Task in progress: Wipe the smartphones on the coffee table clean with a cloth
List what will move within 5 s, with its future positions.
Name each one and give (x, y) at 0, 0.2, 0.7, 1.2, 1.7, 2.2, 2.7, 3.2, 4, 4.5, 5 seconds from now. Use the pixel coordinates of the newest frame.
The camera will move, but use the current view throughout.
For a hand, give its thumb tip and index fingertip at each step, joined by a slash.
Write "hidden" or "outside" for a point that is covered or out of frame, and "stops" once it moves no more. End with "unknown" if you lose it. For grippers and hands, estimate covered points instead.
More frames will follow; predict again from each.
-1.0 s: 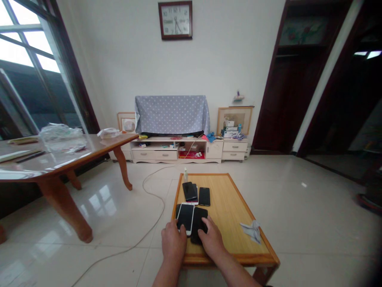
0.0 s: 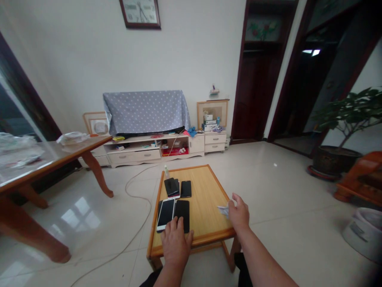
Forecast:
black smartphone: (182, 215) (182, 215) (188, 214) (193, 213) (204, 214) (205, 214) (204, 215) (204, 214) (202, 214) (203, 216) (208, 211)
small gray-white cloth: (226, 210) (226, 209) (220, 212) (222, 211) (227, 209) (226, 209) (225, 209) (218, 208) (217, 208) (214, 210) (204, 219)
left hand: (188, 231)/(182, 219) (187, 230)/(182, 218) (192, 231)/(188, 220) (195, 226)/(189, 214) (203, 229)/(199, 214) (206, 224)/(199, 212) (208, 229)/(197, 219) (207, 228)/(196, 217) (203, 229)/(195, 215) (202, 226)/(196, 213) (204, 222)/(203, 214)
right hand: (232, 202)/(233, 195) (231, 206)/(233, 199) (224, 215)/(219, 209) (225, 214)/(223, 213) (227, 209)/(223, 207) (225, 208)/(223, 210) (225, 207)/(221, 206) (222, 205)/(217, 206) (217, 206)/(216, 209) (217, 208)/(215, 205) (205, 216)/(205, 217)

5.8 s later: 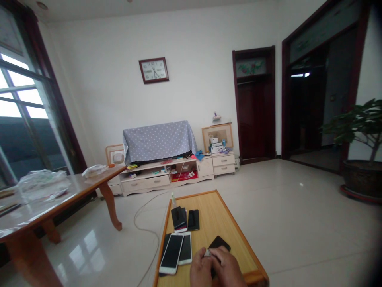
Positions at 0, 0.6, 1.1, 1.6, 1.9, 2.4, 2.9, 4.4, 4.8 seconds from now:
small gray-white cloth: (208, 254) (227, 244) (230, 240) (219, 246) (222, 241) (209, 257) (204, 258) (203, 252) (208, 248)
right hand: (210, 258)/(207, 257) (227, 239)/(226, 245) (232, 236)/(229, 234) (222, 244)/(221, 249) (226, 240)/(225, 242) (213, 263)/(208, 260) (211, 261)/(204, 253) (207, 256)/(202, 246) (211, 251)/(208, 242)

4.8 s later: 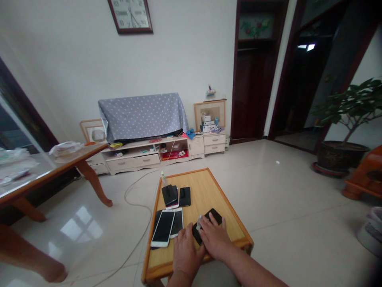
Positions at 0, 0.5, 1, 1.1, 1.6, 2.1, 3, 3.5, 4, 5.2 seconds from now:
small gray-white cloth: (199, 225) (197, 232) (208, 227) (216, 219) (219, 223) (211, 233) (200, 232) (197, 228) (206, 212) (206, 224)
right hand: (203, 227)/(200, 219) (203, 236)/(198, 227) (211, 232)/(207, 225) (215, 228)/(212, 221) (218, 231)/(215, 223) (211, 238)/(208, 231) (205, 237)/(199, 230) (203, 231)/(196, 225) (206, 219)/(205, 211) (208, 231)/(204, 223)

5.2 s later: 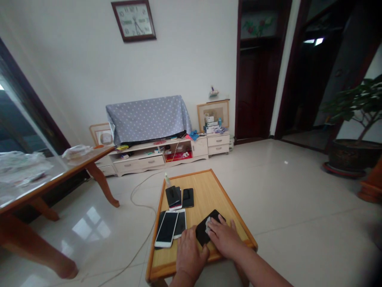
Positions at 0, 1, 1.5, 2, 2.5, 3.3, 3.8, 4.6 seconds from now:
small gray-white cloth: (208, 226) (216, 217) (223, 212) (219, 218) (204, 223) (217, 217) (212, 221) (215, 218)
right hand: (210, 233)/(206, 225) (218, 224)/(214, 216) (224, 206)/(222, 205) (220, 208)/(218, 211) (206, 222)/(201, 226) (216, 214)/(211, 211) (212, 219)/(206, 217) (215, 213)/(211, 216)

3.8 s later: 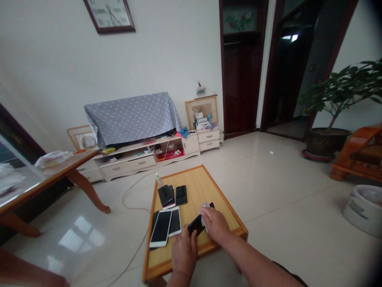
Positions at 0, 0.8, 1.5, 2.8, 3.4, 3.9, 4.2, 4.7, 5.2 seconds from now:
small gray-white cloth: (204, 214) (207, 211) (210, 209) (205, 211) (197, 214) (206, 210) (198, 213) (198, 215) (215, 211)
right hand: (204, 213)/(199, 212) (207, 207)/(203, 210) (209, 205)/(205, 208) (203, 211)/(200, 216) (198, 220)/(193, 223) (204, 214)/(199, 213) (199, 219)/(195, 218) (199, 221)/(194, 219) (214, 203)/(212, 205)

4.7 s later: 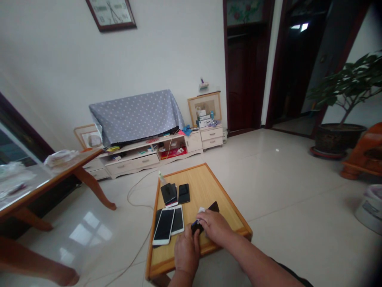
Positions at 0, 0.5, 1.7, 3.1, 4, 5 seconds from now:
small gray-white cloth: (201, 214) (219, 211) (205, 204) (205, 208) (203, 204) (206, 206)
left hand: (196, 232)/(194, 228) (195, 232)/(193, 227) (194, 233)/(192, 229) (193, 235)/(192, 232) (192, 233)/(188, 221) (202, 236)/(194, 225)
right hand: (202, 220)/(197, 219) (217, 202)/(215, 204) (207, 209)/(202, 208) (207, 211)/(203, 207) (207, 208)/(203, 202) (210, 211)/(206, 204)

